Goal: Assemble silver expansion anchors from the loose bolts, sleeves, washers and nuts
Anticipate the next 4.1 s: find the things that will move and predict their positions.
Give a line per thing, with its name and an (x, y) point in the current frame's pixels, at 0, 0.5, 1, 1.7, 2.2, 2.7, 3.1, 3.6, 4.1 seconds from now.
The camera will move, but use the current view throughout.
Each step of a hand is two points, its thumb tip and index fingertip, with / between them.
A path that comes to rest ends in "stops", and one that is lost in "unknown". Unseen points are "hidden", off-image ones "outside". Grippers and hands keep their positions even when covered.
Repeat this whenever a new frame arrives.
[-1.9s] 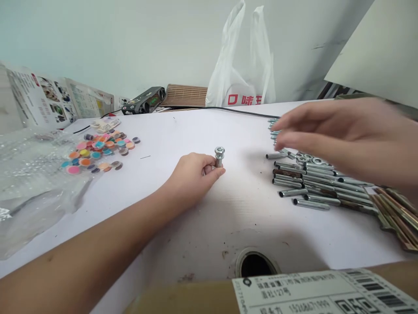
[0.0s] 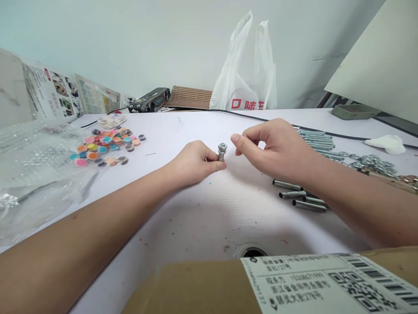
silver expansion anchor: (222, 154) (221, 154) (221, 153) (223, 154) (229, 147) (231, 141) (184, 154) (92, 201) (92, 201)
silver hex nut: (223, 147) (222, 147) (221, 145) (225, 148) (231, 142) (242, 127) (174, 157) (94, 191) (94, 191)
left hand: (225, 165)/(209, 171) (226, 165)/(208, 172) (225, 166)/(208, 173) (224, 166)/(210, 172) (228, 162)/(210, 170) (229, 185)/(210, 185) (233, 184)/(210, 189) stops
right hand: (233, 142)/(238, 156) (229, 151)/(222, 146) (234, 140)/(251, 164) (227, 160)/(222, 152) (228, 152)/(234, 157) (233, 138)/(246, 147) (179, 147)/(190, 151) (190, 113)/(194, 120) (310, 166)/(312, 166)

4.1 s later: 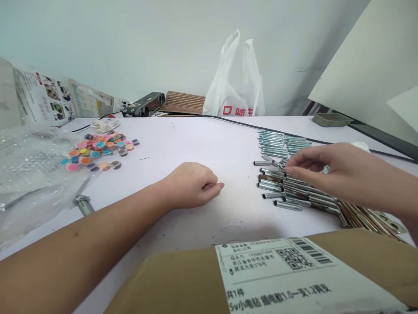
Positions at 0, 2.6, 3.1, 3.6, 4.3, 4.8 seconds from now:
left hand: (222, 187)/(202, 191) (158, 190)/(162, 174) (218, 170)/(225, 171) stops
right hand: (289, 171)/(292, 171) (314, 162)/(312, 161) (312, 166)/(312, 165) (320, 158)/(322, 154) (305, 164)/(305, 162) (299, 169)/(299, 166)

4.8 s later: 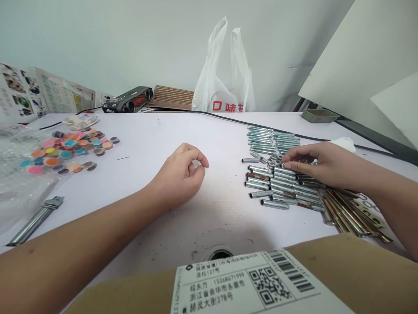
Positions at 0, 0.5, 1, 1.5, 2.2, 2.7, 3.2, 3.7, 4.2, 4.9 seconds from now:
small silver washer: hidden hidden (279, 163) (277, 157) (215, 171) (213, 174) (214, 181) (213, 175) (214, 178) (210, 167)
left hand: (200, 169)/(206, 171) (198, 169)/(205, 172) (200, 169)/(206, 171) (207, 173)/(211, 173) (216, 171)/(218, 168) (213, 174)/(217, 174) (215, 178)/(217, 182) (215, 170)/(211, 178) (214, 172)/(216, 173) (209, 162)/(212, 156)
right hand: (284, 166)/(284, 163) (286, 164)/(286, 163) (282, 166)/(282, 164) (277, 163)/(274, 162) (220, 175)/(218, 165) (215, 187)/(221, 181) (215, 190)/(222, 187) (267, 139)/(287, 150) (295, 153)/(299, 156) (275, 143)/(273, 146)

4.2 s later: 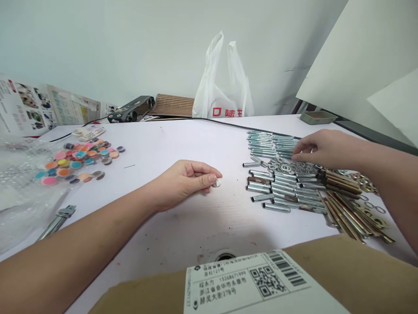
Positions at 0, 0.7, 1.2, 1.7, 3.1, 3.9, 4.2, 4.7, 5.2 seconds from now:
small silver washer: (217, 183) (212, 173) (206, 169) (206, 167) (204, 169) hidden hidden hidden hidden
silver threaded bolt: hidden (281, 152) (213, 170) (215, 168) (228, 165) (214, 170) stops
left hand: (216, 178)/(219, 178) (212, 168)/(214, 162) (207, 162)/(208, 157) (208, 164)/(208, 157) (207, 160)/(213, 165) (218, 180)/(215, 184) (215, 178)/(212, 181) stops
right hand: (294, 156)/(298, 158) (272, 149)/(271, 151) (219, 175)/(217, 179) (219, 175)/(215, 172) (231, 175)/(232, 179) (218, 176)/(219, 178) (248, 190)/(253, 182) (260, 198)/(260, 194) (255, 185)/(260, 186)

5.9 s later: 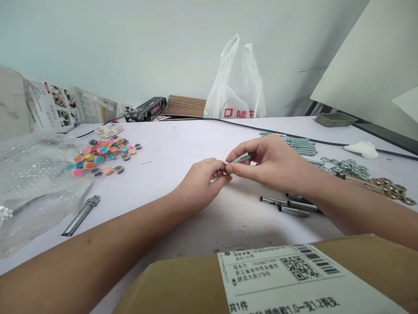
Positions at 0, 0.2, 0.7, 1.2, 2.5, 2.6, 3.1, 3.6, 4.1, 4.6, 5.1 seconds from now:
silver anchor sleeve: (240, 160) (239, 161) (228, 161) (228, 165) (230, 166) (228, 168) (223, 176) stops
left hand: (230, 177)/(225, 182) (229, 177)/(224, 182) (226, 177)/(222, 182) (228, 177)/(222, 181) (228, 168)/(225, 169) (227, 163)/(223, 164) (230, 164)/(227, 163) (224, 174)/(233, 172) (223, 170)/(229, 168) (227, 179)/(235, 158) (229, 182)/(224, 179)
right hand: (235, 170)/(229, 168) (234, 171)/(227, 168) (231, 174)/(228, 163) (271, 215)/(279, 216) (228, 176)/(232, 180) (227, 178)/(232, 183) (228, 184)/(236, 195) (228, 185)/(235, 195) (227, 184)/(225, 192) (229, 185)/(234, 196) (233, 189)/(243, 202)

